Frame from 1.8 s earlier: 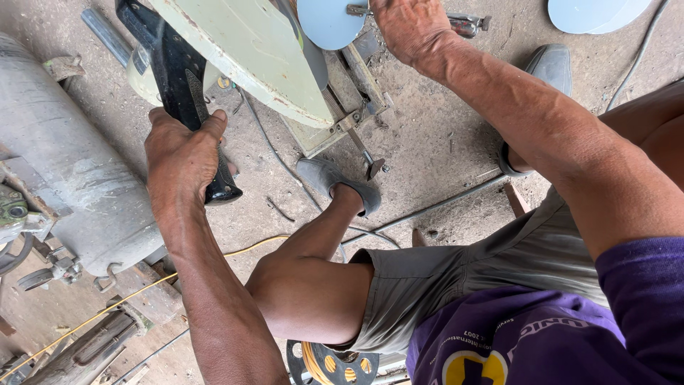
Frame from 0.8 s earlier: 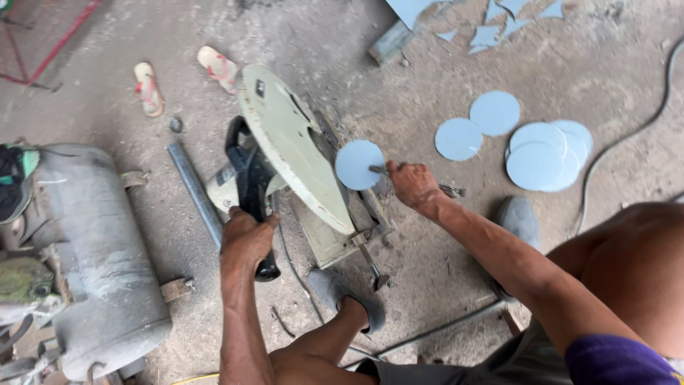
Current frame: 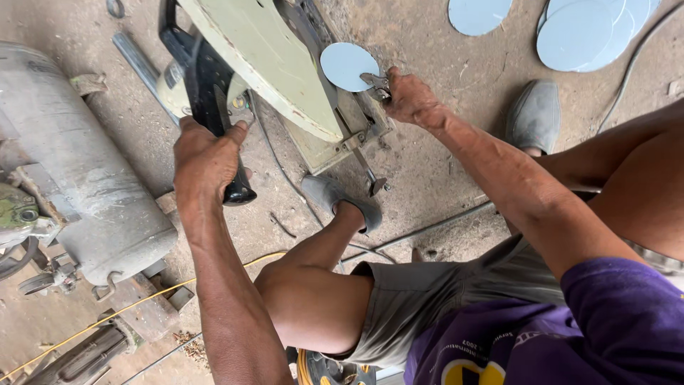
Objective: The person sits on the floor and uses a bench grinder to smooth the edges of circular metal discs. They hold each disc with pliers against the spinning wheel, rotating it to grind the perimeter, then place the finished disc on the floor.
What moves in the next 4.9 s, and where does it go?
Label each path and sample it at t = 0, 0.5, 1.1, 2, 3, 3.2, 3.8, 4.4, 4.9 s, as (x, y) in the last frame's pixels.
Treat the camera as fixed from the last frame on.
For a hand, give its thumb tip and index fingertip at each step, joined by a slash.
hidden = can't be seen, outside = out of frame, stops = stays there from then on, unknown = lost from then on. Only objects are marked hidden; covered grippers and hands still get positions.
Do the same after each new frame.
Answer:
light blue metal disc: (349, 66) (359, 108) (338, 76) (372, 69) (348, 73) (344, 87) (331, 71) (347, 78) (345, 63)
steel locking pliers: (385, 90) (411, 123) (382, 127) (417, 99) (386, 115) (389, 124) (379, 129) (385, 120) (362, 117)
left hand: (244, 122)/(214, 127) (245, 127)/(214, 127) (244, 126)/(216, 130) (247, 108)/(197, 113) (238, 123)/(212, 126) stops
right hand: (391, 97)/(394, 81) (405, 142)/(400, 123) (366, 135)/(367, 111) (398, 110)/(405, 76) (369, 112)/(375, 109) (373, 132)/(372, 123) (358, 134)/(364, 138) (370, 127)/(373, 118) (352, 124)/(359, 111)

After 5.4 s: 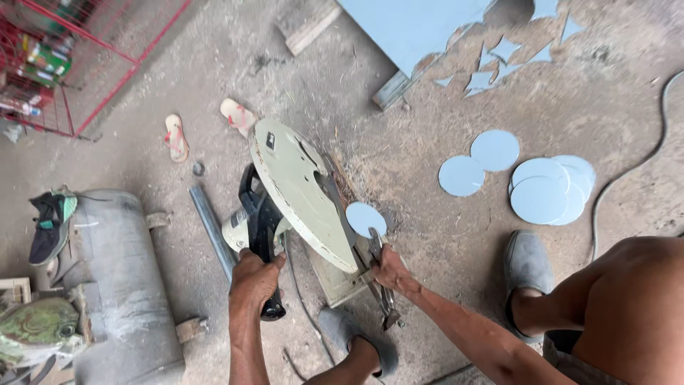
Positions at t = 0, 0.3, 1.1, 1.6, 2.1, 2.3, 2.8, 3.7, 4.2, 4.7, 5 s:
light blue metal disc: (366, 220) (380, 216) (382, 209) (392, 205) (369, 208) (362, 209) (356, 225) (377, 243) (376, 209) (361, 204) (360, 204)
steel locking pliers: (381, 267) (405, 254) (399, 261) (403, 245) (382, 253) (379, 253) (378, 264) (417, 262) (407, 248) (376, 246) (378, 245)
left hand: (282, 252)/(254, 259) (282, 249)/(246, 253) (284, 241)/(254, 247) (284, 237)/(251, 245) (280, 249)/(248, 254) (278, 253)/(254, 257) (280, 255)/(256, 258) (276, 253)/(248, 256) (278, 254)/(249, 256) (279, 256)/(257, 257) (279, 256)/(258, 257)
right hand: (375, 261)/(376, 243) (394, 258)/(394, 243) (380, 258)/(393, 247) (416, 232)/(398, 235) (377, 257)/(388, 246) (374, 264)/(385, 248) (379, 277)/(390, 257) (419, 275)/(419, 263) (398, 254)/(395, 247) (371, 233)/(371, 236) (371, 240)/(371, 239)

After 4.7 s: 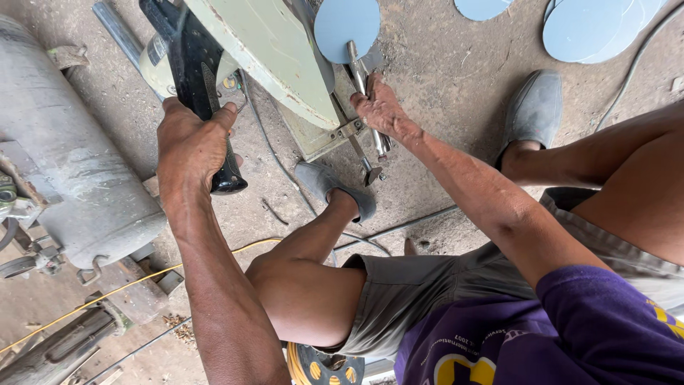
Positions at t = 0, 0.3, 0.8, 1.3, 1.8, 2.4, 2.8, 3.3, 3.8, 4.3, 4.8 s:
light blue metal disc: (346, 27) (345, 27) (355, 43) (347, 28) (355, 47) (366, 31) (349, 34) (340, 56) (350, 83) (369, 69) (369, 30)
steel locking pliers: (364, 91) (367, 90) (412, 77) (402, 68) (418, 60) (415, 75) (368, 94) (362, 111) (403, 119) (429, 116) (406, 96)
left hand: (232, 107)/(202, 109) (232, 108)/(203, 109) (232, 107)/(203, 109) (232, 107)/(204, 106) (231, 107)/(203, 109) (233, 106)/(202, 106) (235, 107)/(205, 108) (234, 108)/(206, 109) (233, 107)/(203, 107) (233, 103)/(200, 105) (231, 102)/(186, 104)
right hand: (359, 73)/(359, 77) (359, 83)/(359, 81) (401, 91)/(393, 89) (385, 82)/(385, 78) (409, 83)/(408, 75) (403, 90)/(410, 64) (362, 111)/(364, 79) (357, 132)/(362, 97) (408, 136)/(395, 122) (438, 115)/(418, 110) (408, 94)/(398, 82)

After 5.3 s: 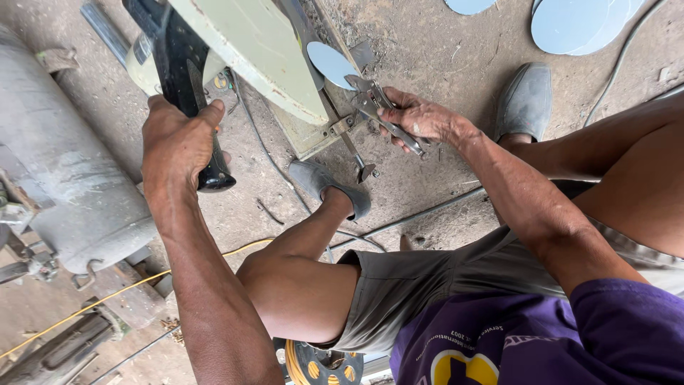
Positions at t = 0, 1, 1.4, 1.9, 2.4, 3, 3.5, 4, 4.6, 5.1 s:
light blue metal disc: (332, 65) (338, 54) (341, 85) (374, 24) (329, 44) (357, 37) (374, 7) (318, 46) (341, 63) (349, 49)
steel locking pliers: (381, 110) (370, 103) (406, 120) (431, 95) (382, 95) (391, 83) (396, 62) (349, 101) (383, 106) (370, 99)
left hand: (220, 104)/(190, 106) (219, 103)/(191, 105) (219, 100)/(190, 104) (219, 94)/(174, 99) (219, 105)/(187, 104) (219, 104)/(189, 104) (219, 102)/(190, 107) stops
right hand: (379, 112)/(375, 114) (364, 117)/(366, 109) (419, 136)/(407, 126) (445, 111)/(423, 105) (390, 122)/(385, 108) (400, 105)/(397, 68) (395, 100)/(407, 75) (351, 134)/(367, 112) (394, 137)/(399, 109) (379, 89)/(373, 110)

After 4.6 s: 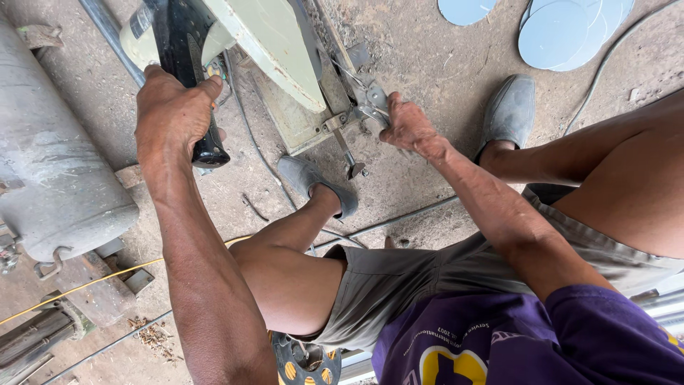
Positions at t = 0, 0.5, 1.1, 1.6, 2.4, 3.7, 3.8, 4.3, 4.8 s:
light blue metal disc: (338, 60) (346, 47) (329, 62) (329, 39) (340, 49) (329, 44) (343, 44) (329, 46) (350, 22)
steel locking pliers: (376, 106) (364, 98) (359, 114) (346, 93) (348, 104) (345, 105) (357, 109) (354, 103) (372, 90)
right hand: (385, 136)/(391, 109) (373, 89)/(366, 109) (364, 127)/(363, 122) (352, 89)/(342, 105) (339, 133)/(351, 114) (353, 123)/(360, 115) (358, 130)/(366, 118) (369, 130)/(372, 110) (372, 115)/(378, 97)

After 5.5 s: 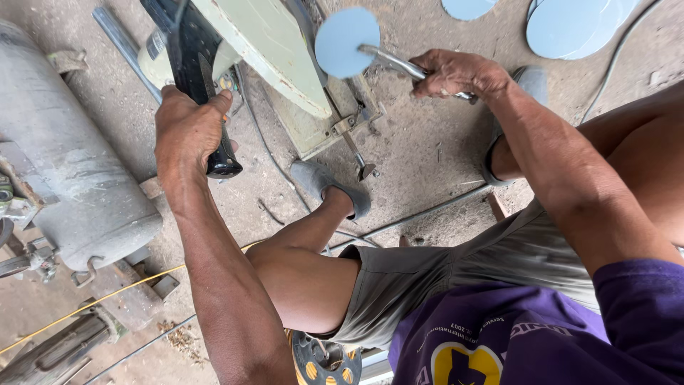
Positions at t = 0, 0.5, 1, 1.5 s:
light blue metal disc: (347, 42) outside outside outside
steel locking pliers: (411, 71) outside outside (444, 49)
left hand: (228, 95)/(201, 96) (218, 71)/(197, 89) (215, 66)/(184, 77) (222, 77)/(189, 83)
right hand: (411, 98)/(398, 80) (486, 4)/outside (486, 12)/outside (430, 86)/(445, 51)

